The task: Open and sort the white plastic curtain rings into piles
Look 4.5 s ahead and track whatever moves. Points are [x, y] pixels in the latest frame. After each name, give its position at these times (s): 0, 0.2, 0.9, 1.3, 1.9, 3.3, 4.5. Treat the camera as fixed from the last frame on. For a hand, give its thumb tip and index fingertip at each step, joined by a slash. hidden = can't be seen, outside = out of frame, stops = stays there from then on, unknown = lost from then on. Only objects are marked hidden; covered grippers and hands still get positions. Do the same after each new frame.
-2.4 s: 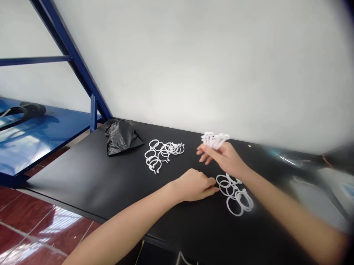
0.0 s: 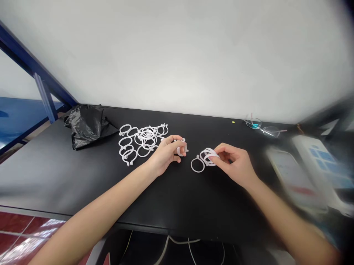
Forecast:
bunch of white plastic curtain rings: [207, 158] [203, 159] [200, 165] [195, 157] [190, 153] [194, 158] [207, 175]
left hand: [188, 143]/[183, 141] [194, 144]/[192, 144] [209, 165]/[206, 157] [200, 153]/[198, 147] [196, 146]/[195, 139] [195, 143]/[198, 144] [226, 212]/[228, 207]
right hand: [207, 158]/[213, 160] [208, 155]/[214, 159] [203, 164]/[202, 158] [206, 163]/[205, 156] [201, 167]/[200, 171] [207, 159]/[205, 160] [204, 170]/[192, 166]

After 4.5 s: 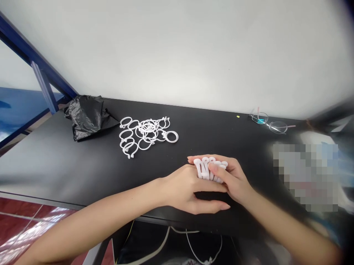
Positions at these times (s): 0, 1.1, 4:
left hand: [229, 207]/[231, 202] [212, 195]/[226, 210] [207, 162]/[221, 152]
right hand: [207, 165]/[195, 160] [202, 159]/[193, 159] [223, 172]/[208, 179]

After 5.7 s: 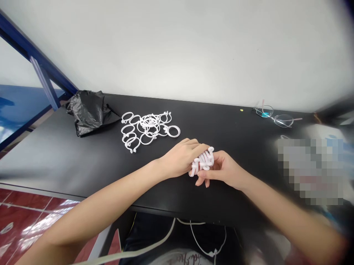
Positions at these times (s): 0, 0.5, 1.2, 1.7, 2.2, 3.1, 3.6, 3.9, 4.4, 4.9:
bunch of white plastic curtain rings: [203, 161] [204, 162] [203, 162] [202, 163] [205, 168] [200, 163] [197, 162] [197, 163] [198, 161] [199, 160]
left hand: [205, 164]/[209, 153] [208, 161]/[212, 152] [204, 160]/[213, 150] [205, 158]/[211, 157] [207, 166]/[212, 161] [204, 153]/[207, 153] [202, 151]/[204, 152] [204, 155]/[205, 152] [205, 155]/[207, 152] [200, 151]/[197, 155]
right hand: [198, 176]/[195, 172] [195, 178]/[194, 175] [198, 161]/[191, 172] [202, 158]/[190, 176] [209, 165]/[195, 189] [213, 156]/[202, 172] [206, 160]/[207, 171] [208, 161]/[208, 175] [203, 165]/[205, 167] [203, 163]/[207, 173]

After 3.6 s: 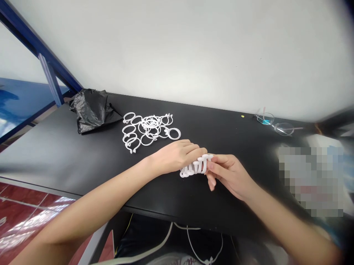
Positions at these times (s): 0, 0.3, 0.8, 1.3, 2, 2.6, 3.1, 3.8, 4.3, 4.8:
bunch of white plastic curtain rings: [196, 166] [196, 167] [197, 165] [198, 164] [199, 164] [201, 162] [201, 163] [202, 161] [203, 158] [207, 157]
left hand: [201, 155]/[203, 156] [203, 159]/[204, 156] [204, 160]/[206, 157] [199, 155]/[196, 158] [198, 155]/[192, 163] [201, 155]/[193, 162] [197, 153]/[191, 162] [200, 159]/[193, 162] [193, 152]/[188, 163] [202, 157]/[204, 152]
right hand: [205, 164]/[206, 176] [206, 165]/[206, 179] [202, 169]/[203, 172] [202, 168]/[206, 178] [201, 169]/[210, 179] [202, 160]/[202, 173] [202, 162]/[204, 177] [199, 167]/[198, 171] [203, 161]/[202, 172] [201, 168]/[202, 166]

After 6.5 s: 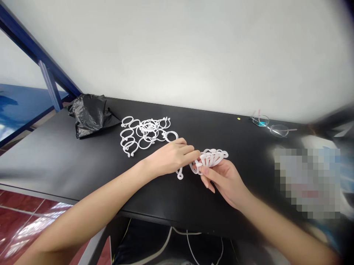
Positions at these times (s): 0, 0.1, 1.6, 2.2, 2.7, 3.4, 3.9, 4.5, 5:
bunch of white plastic curtain rings: [209, 160] [208, 161] [212, 157] [216, 156] [221, 152] [219, 161] [221, 163] [213, 159] [209, 162]
left hand: [194, 155]/[192, 161] [193, 154]/[194, 160] [197, 154]/[198, 155] [199, 153]/[196, 159] [199, 145]/[204, 144] [202, 152]/[204, 145] [197, 154]/[192, 159] [202, 163]/[209, 142] [211, 184]/[216, 167]
right hand: [200, 165]/[198, 173] [201, 163]/[200, 174] [202, 162]/[198, 170] [206, 161]/[201, 170] [206, 158]/[203, 165] [197, 167]/[198, 172] [205, 163]/[201, 172] [199, 164]/[189, 164] [195, 166]/[186, 169]

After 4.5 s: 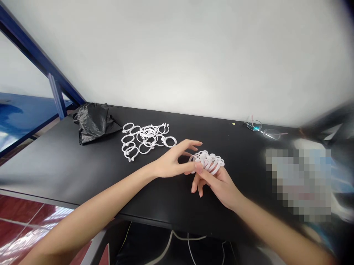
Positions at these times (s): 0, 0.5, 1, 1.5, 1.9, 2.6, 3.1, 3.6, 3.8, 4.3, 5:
bunch of white plastic curtain rings: [209, 162] [206, 165] [201, 166] [199, 164] [198, 159] [197, 161] [197, 163] [197, 168] [196, 165] [151, 119] [139, 137]
left hand: [199, 165]/[205, 146] [207, 185]/[212, 169] [209, 179]/[213, 167] [208, 171]/[207, 167] [207, 166]/[208, 158] [204, 162]/[207, 155] [206, 167]/[209, 158] [210, 175]/[215, 162] [208, 168]/[212, 161] [161, 114]/[163, 114] [145, 141]/[143, 126]
right hand: [196, 166]/[187, 167] [192, 169]/[184, 171] [200, 163]/[184, 174] [209, 151]/[187, 164] [211, 148]/[192, 162] [202, 158]/[192, 167] [192, 175]/[193, 178] [194, 184]/[198, 184] [193, 182]/[191, 177] [210, 153]/[209, 143] [195, 154]/[193, 146]

